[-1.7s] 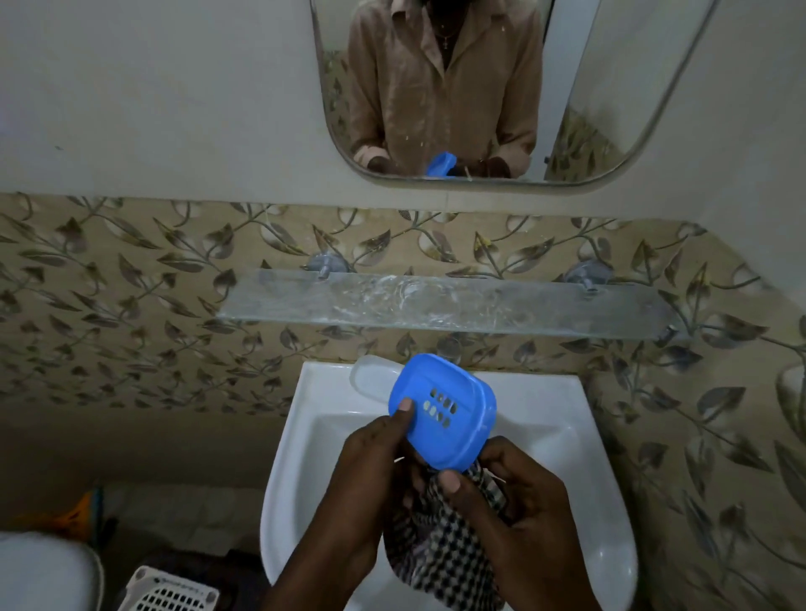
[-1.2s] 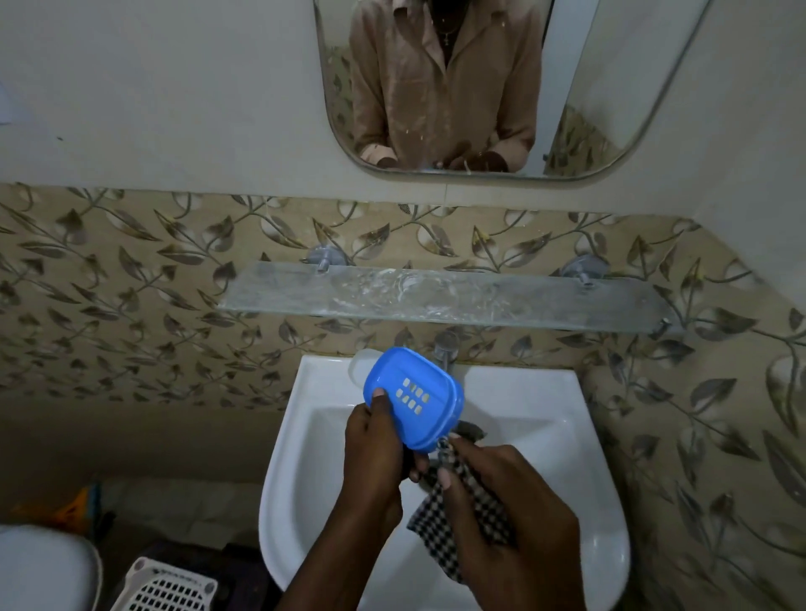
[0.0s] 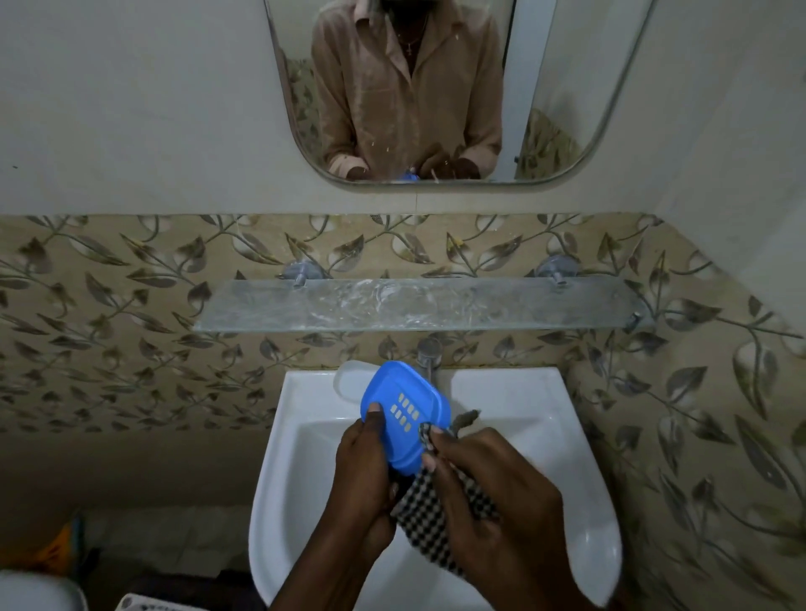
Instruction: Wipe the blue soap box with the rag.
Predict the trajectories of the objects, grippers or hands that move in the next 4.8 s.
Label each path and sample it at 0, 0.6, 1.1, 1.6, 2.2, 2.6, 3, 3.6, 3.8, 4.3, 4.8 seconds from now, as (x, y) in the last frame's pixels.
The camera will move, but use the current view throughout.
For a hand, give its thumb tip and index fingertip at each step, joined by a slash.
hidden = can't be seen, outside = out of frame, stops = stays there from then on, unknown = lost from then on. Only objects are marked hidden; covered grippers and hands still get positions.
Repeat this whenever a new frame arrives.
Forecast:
blue soap box: (405, 415) (402, 423) (419, 438) (415, 466) (423, 438) (402, 420) (406, 421) (398, 428) (410, 444) (403, 437) (410, 453)
black and white checkered rag: (437, 510) (462, 527) (485, 509) (476, 512) (443, 526) (424, 524) (449, 525) (442, 541) (466, 521) (449, 540) (473, 533)
left hand: (381, 403)/(417, 415) (376, 391)/(401, 383) (396, 396)/(419, 382) (402, 405)/(419, 400) (395, 364)/(425, 364) (361, 382)/(417, 416) (355, 382)/(385, 438) (344, 381)/(380, 426) (359, 387)/(391, 423) (358, 380)/(391, 412) (372, 377)/(383, 426)
right hand: (439, 456)/(438, 430) (451, 453)/(440, 422) (466, 414)/(454, 395) (470, 427)/(459, 410) (450, 459)/(457, 459) (415, 477)/(419, 479) (438, 477)/(440, 443) (444, 470)/(439, 452) (474, 425)/(469, 410) (443, 457)/(439, 444) (467, 423)/(460, 419)

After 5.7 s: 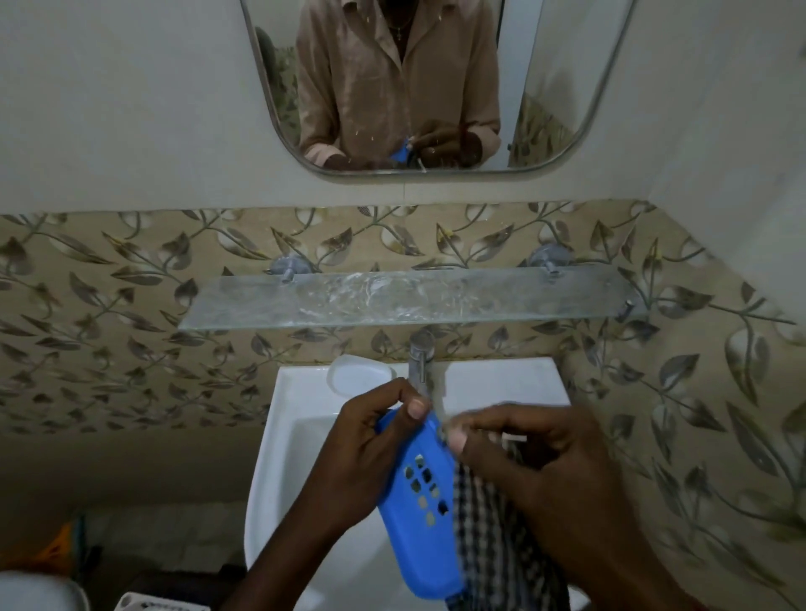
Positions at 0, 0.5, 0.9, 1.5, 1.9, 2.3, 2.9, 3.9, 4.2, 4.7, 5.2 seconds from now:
blue soap box: (421, 501) (413, 466) (421, 408) (403, 453) (402, 439) (388, 453) (372, 474) (362, 413) (357, 411) (348, 373) (356, 389)
black and white checkered rag: (497, 535) (483, 555) (441, 522) (467, 469) (429, 527) (422, 513) (405, 475) (400, 446) (405, 497) (357, 500) (421, 462)
left hand: (431, 393)/(423, 434) (402, 368)/(405, 400) (387, 362)/(431, 369) (362, 390)/(433, 406) (378, 379)/(441, 403) (382, 388)/(443, 410) (357, 383)/(415, 388) (325, 350)/(395, 360) (327, 349)/(395, 359) (302, 323)/(372, 339) (305, 327)/(381, 343)
right hand: (452, 432)/(449, 429) (465, 492)/(448, 481) (410, 492)/(425, 479) (443, 400)/(452, 378) (393, 454)/(381, 442) (392, 425)/(384, 413) (382, 378)/(379, 379) (400, 366)/(398, 375) (386, 371)/(383, 376) (346, 417)/(338, 409) (398, 377)/(392, 369)

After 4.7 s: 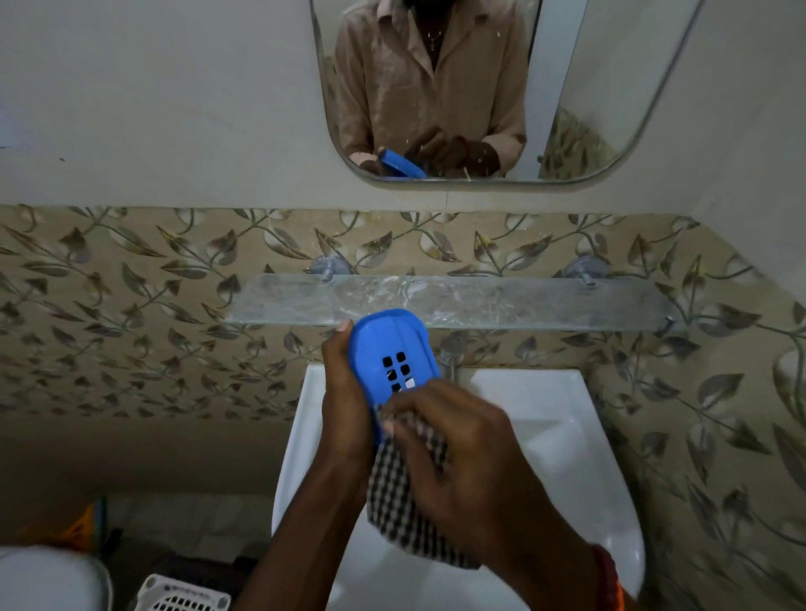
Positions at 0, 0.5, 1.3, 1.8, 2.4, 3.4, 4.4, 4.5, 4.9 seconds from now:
blue soap box: (394, 372) (400, 387) (394, 372) (396, 369) (391, 369) (381, 424) (397, 436) (402, 436) (402, 441)
black and white checkered rag: (405, 494) (464, 462) (473, 530) (466, 473) (441, 501) (419, 460) (430, 551) (431, 554) (455, 544)
left hand: (354, 321)/(417, 340) (355, 325)/(424, 344) (369, 293)/(411, 340) (374, 289)/(407, 332) (352, 302)/(418, 338) (373, 374)/(429, 382) (388, 375)/(411, 399) (398, 380)/(422, 406) (343, 372)/(427, 389)
right hand: (395, 413)/(388, 405) (443, 378)/(437, 370) (442, 463)/(430, 462) (474, 445)/(450, 424) (428, 439)/(410, 439) (418, 359)/(418, 353) (422, 490)/(421, 475) (420, 494)/(419, 480) (447, 471)/(441, 458)

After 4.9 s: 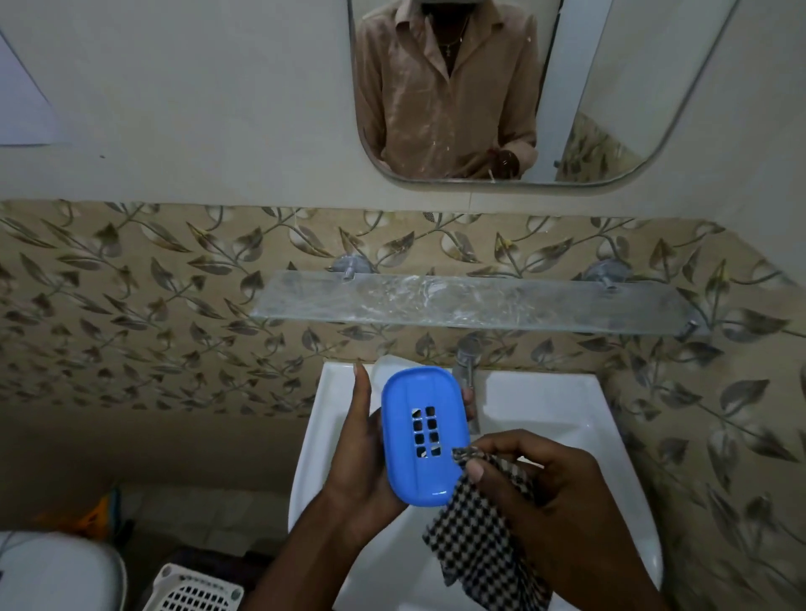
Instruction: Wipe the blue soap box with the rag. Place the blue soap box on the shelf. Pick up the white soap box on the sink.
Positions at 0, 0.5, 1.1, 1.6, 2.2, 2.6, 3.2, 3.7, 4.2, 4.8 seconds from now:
blue soap box: (424, 436) (438, 445) (424, 443) (417, 391) (424, 403) (445, 410) (441, 285) (436, 294) stops
black and white checkered rag: (481, 535) (479, 423) (446, 466) (436, 514) (452, 511) (469, 483) (549, 465) (534, 471) (519, 504) (526, 513)
white soap box: (390, 369) (390, 369) (390, 369) (390, 369) (390, 369) (390, 369) (390, 369) (390, 369) (390, 369) (430, 396)
left hand: (369, 366)/(449, 386) (399, 372)/(463, 395) (385, 377)/(453, 386) (380, 360)/(435, 355) (385, 358)/(446, 356) (430, 358)/(461, 355) (453, 289)/(414, 248) (443, 313)/(410, 237) (418, 407)/(367, 369) (459, 437)/(394, 369)
right hand: (472, 465)/(468, 452) (477, 363)/(477, 333) (427, 418)/(431, 392) (415, 426)/(416, 410) (427, 439)/(412, 426) (458, 425)/(446, 418) (546, 447)/(548, 449) (527, 465)/(532, 467) (514, 490)/(517, 494) (526, 482)/(525, 472)

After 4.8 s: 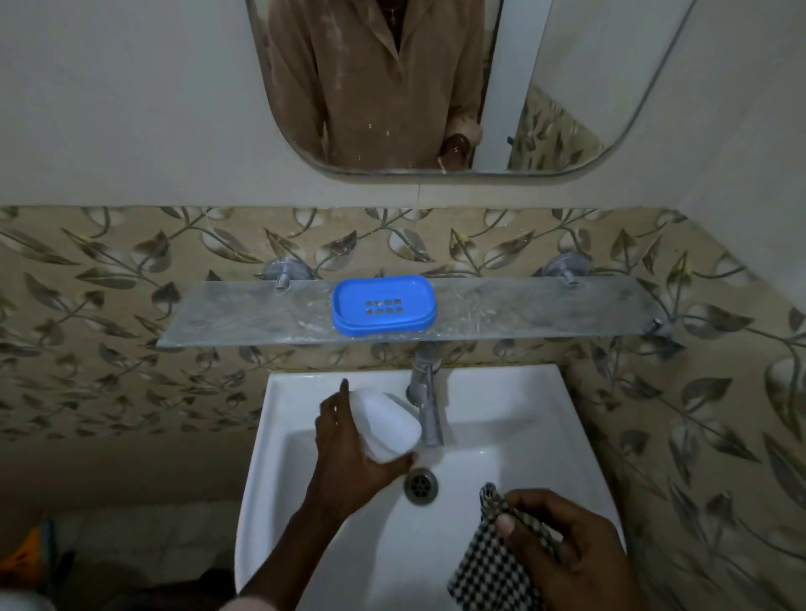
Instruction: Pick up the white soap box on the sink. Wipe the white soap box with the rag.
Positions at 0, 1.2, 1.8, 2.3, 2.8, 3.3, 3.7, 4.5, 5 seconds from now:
black and white checkered rag: (496, 561) (432, 557) (404, 538) outside outside (449, 534) (496, 517) (439, 517) (469, 501)
white soap box: (384, 425) (412, 555) (389, 546) (423, 538) (410, 546) (432, 494) (454, 509) (422, 509) outside
left hand: (420, 458)/(346, 383) (415, 460)/(438, 434) (383, 443)/(418, 427) (410, 449)/(431, 424) (404, 440)/(428, 436) (401, 420)/(434, 430) (435, 438)/(442, 404) (404, 420)/(440, 453) (423, 432)/(444, 502)
right hand: (495, 521)/(492, 512) (416, 486)/(404, 478) (402, 491)/(385, 476) (418, 549)/(375, 523) (421, 552)/(381, 525) (458, 499)/(428, 449) (512, 471)/(491, 419) (437, 563)/(389, 523) (461, 486)/(455, 430)

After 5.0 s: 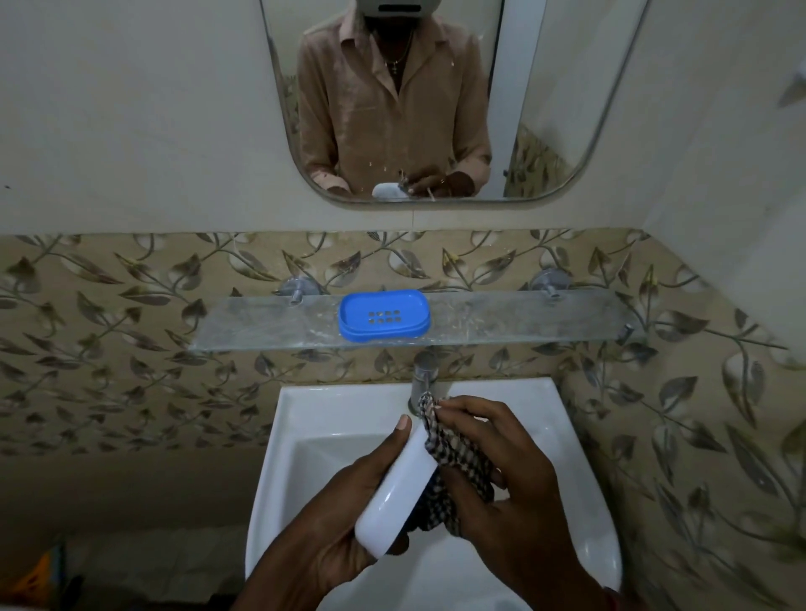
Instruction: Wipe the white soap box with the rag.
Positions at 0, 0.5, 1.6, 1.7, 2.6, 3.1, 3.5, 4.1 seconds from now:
black and white checkered rag: (451, 469) (442, 493) (414, 451) (419, 454) (430, 466) (422, 488) (448, 468) (474, 520)
white soap box: (398, 489) (388, 489) hidden hidden (376, 465) (386, 510) (400, 489) (423, 497)
left hand: (413, 412)/(433, 477) (409, 419)/(412, 481) unknown
right hand: (446, 460)/(438, 406) (431, 441)/(429, 408) (406, 456)/(406, 410) (408, 452)/(407, 402) (408, 456)/(407, 419) (436, 463)/(432, 443) (454, 463)/(444, 418) (459, 512)/(451, 473)

